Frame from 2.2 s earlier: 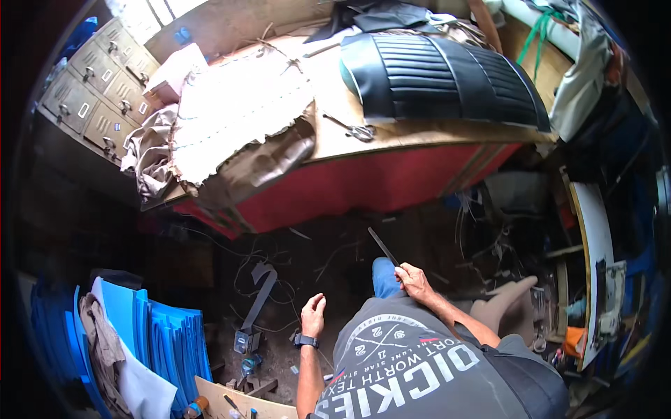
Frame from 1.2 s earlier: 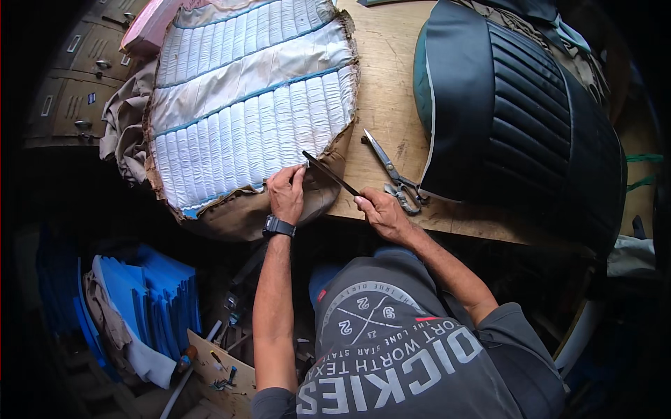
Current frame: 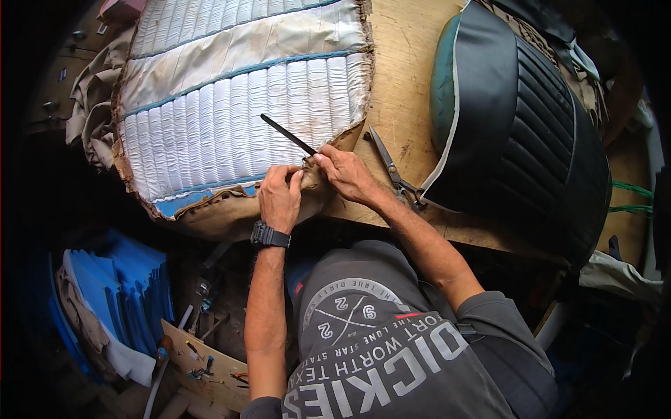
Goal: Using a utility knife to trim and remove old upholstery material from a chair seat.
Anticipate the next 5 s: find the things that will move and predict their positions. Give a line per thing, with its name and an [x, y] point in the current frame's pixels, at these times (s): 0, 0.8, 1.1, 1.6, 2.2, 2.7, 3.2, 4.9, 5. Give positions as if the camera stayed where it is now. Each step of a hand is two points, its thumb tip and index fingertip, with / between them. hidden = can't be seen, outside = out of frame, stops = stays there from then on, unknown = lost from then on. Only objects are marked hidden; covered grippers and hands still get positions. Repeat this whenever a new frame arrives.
long thin blade knife: [294, 138] [301, 167] [299, 164] [297, 167] [294, 169] [285, 146] [290, 143] [310, 175] [310, 178]
left hand: [300, 173]/[296, 171] [295, 176]/[291, 177] [295, 174]/[291, 175] [295, 174]/[292, 174] [294, 178]/[289, 177] [297, 181]/[292, 180] [305, 192]/[307, 188] [306, 200]/[312, 196] [306, 200]/[312, 196]
right hand: [318, 157]/[322, 163] [325, 186]/[332, 183] [322, 182]/[329, 181] [321, 185]/[327, 182] [317, 186]/[323, 184] [308, 168]/[308, 154] [311, 172]/[311, 158] [347, 184]/[349, 176] [346, 189]/[349, 183]

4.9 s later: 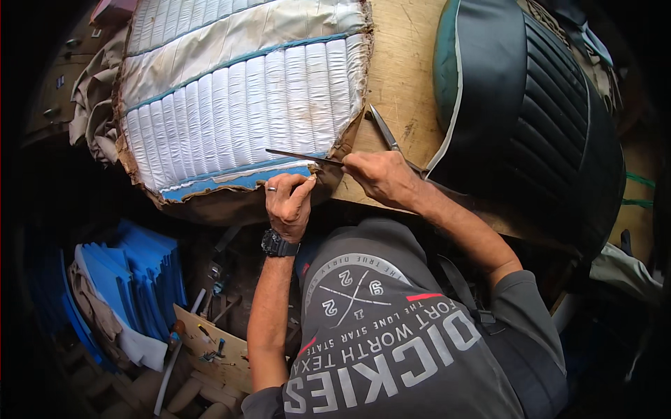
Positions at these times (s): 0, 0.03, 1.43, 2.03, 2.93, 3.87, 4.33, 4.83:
long thin blade knife: [309, 158] [310, 161] [325, 180] [292, 152] [311, 182] [326, 190] [297, 155] [293, 152]
left hand: [307, 183]/[312, 179] [307, 184]/[313, 179] [311, 189]/[313, 185] [313, 185]/[312, 180] [308, 194]/[314, 189] [314, 196]/[317, 192] [316, 190]/[316, 185] [319, 196]/[323, 191]
right hand: [347, 166]/[349, 158] [347, 171]/[349, 165] [349, 188]/[352, 181] [314, 170]/[319, 159] [344, 187]/[345, 180] [352, 197]/[350, 187] [320, 177]/[323, 160] [317, 174]/[324, 160]

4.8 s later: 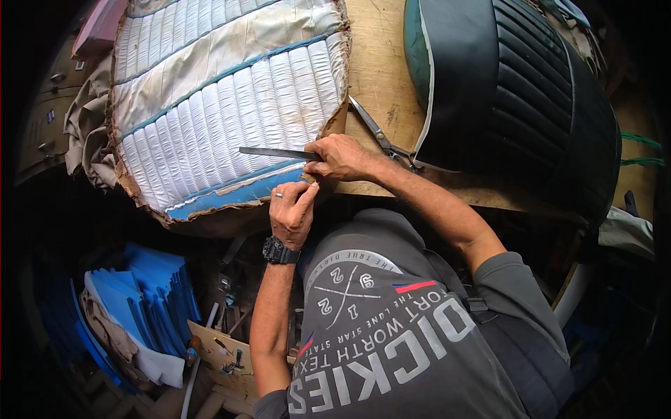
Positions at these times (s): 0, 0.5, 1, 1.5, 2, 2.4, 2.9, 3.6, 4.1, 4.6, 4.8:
long thin blade knife: [282, 153] [314, 178] [307, 186] [307, 186] [326, 186] [317, 187] [320, 195] [324, 204] [305, 147] [334, 171] [332, 171]
old tan seat cover with white quilted lining: [228, 96] [228, 100] [229, 100] [228, 100] [226, 101] [229, 102] [230, 100] [231, 103] [215, 86] [235, 79] [238, 77]
left hand: [311, 192]/[314, 185] [309, 195]/[314, 188] [309, 196]/[313, 190] [308, 197]/[313, 191] [305, 196]/[305, 189] [303, 197]/[305, 189] [304, 216]/[308, 209] [306, 203]/[303, 198] [269, 143]/[266, 136] [313, 164]/[310, 161] [311, 171]/[312, 163]
right hand: [307, 171]/[312, 157] [344, 178]/[352, 171] [335, 187]/[340, 179] [337, 189]/[337, 181] [359, 185]/[363, 180] [348, 193]/[350, 188] [348, 203]/[354, 198] [347, 215]/[352, 211] [336, 162]/[350, 162] [353, 185]/[359, 189] [350, 185]/[355, 188]

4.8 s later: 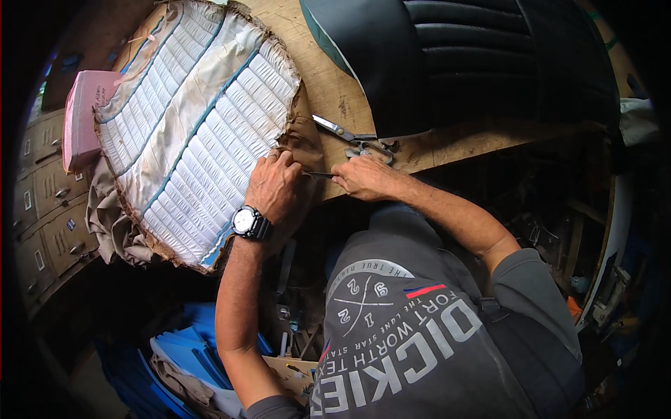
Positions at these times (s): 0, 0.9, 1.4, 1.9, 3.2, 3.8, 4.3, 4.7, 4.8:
long thin blade knife: [316, 174] [309, 182] [316, 187] [307, 187] [309, 186] [299, 189] [298, 200] stops
old tan seat cover with white quilted lining: [202, 134] [203, 132] [203, 137] [201, 135] [203, 143] [201, 146] [205, 156] stops
left hand: [294, 181]/[292, 174] [287, 184]/[291, 177] [299, 186]/[299, 180] [288, 186]/[292, 181] [296, 197]/[296, 187] [293, 205]/[288, 199] [306, 219]/[298, 216] [297, 230]/[281, 226] [301, 242]/[293, 241]
right hand: [335, 179]/[343, 180] [328, 190]/[337, 189] [331, 194]/[339, 194] [322, 194]/[330, 194] [321, 195]/[327, 194] [319, 203]/[328, 202] stops

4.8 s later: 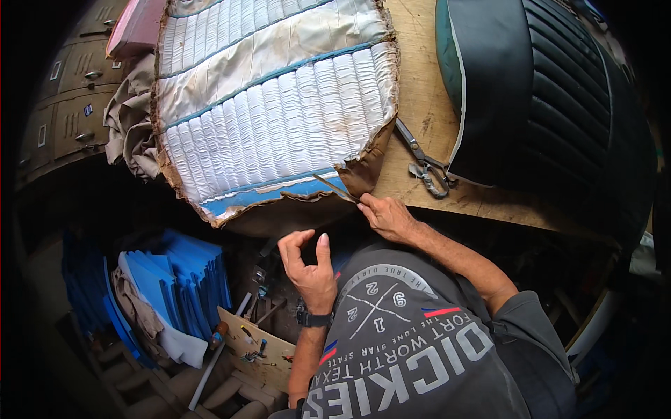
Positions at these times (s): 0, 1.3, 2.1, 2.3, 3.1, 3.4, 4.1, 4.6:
long thin blade knife: [339, 190] [340, 198] [338, 200] [340, 159] [352, 174] [341, 181] [334, 183] [329, 179]
old tan seat cover with white quilted lining: [273, 104] [275, 115] [265, 116] [262, 119] [257, 103] [262, 96] stops
left hand: [333, 235]/[325, 230] [337, 220]/[345, 219] [311, 215]/[323, 216] [317, 214]/[327, 215] [295, 185]/[309, 199] [296, 181]/[311, 196] [297, 185]/[311, 194] [291, 189]/[305, 201]
right hand: [362, 207]/[368, 206] [361, 220]/[369, 219] [352, 220]/[360, 224] [338, 192]/[356, 191] [359, 208]/[365, 211] [352, 205]/[362, 209] [353, 210]/[363, 210] [349, 206]/[358, 206]

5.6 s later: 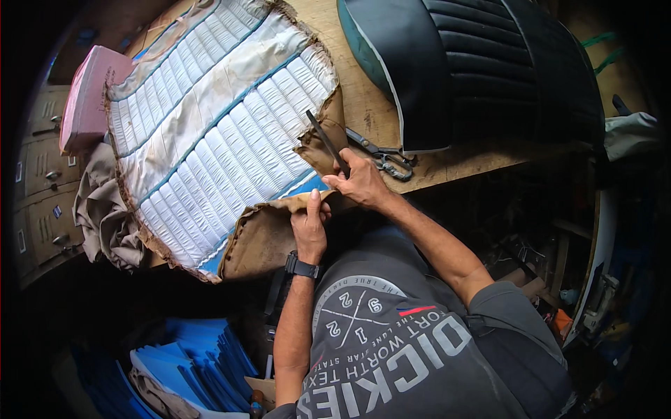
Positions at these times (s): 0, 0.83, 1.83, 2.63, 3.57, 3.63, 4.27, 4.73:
long thin blade knife: [328, 144] [350, 150] [325, 148] [323, 192] [326, 189] [323, 190] [321, 197] [331, 205]
old tan seat cover with white quilted lining: [218, 133] [225, 135] [227, 142] [231, 147] [230, 150] [228, 150] stops
left hand: [315, 191]/[326, 207] [338, 175]/[324, 206] [319, 205]/[331, 217] [309, 200]/[318, 216] [313, 203]/[316, 218] [307, 204]/[311, 218] [300, 204]/[305, 218] [299, 203]/[302, 216]
right hand: [328, 176]/[343, 169] [342, 169]/[341, 169] [328, 177]/[338, 168] [339, 208]/[348, 209] [342, 200]/[350, 202] [339, 201]/[346, 204] [331, 211]/[340, 213] [339, 221]/[347, 223]

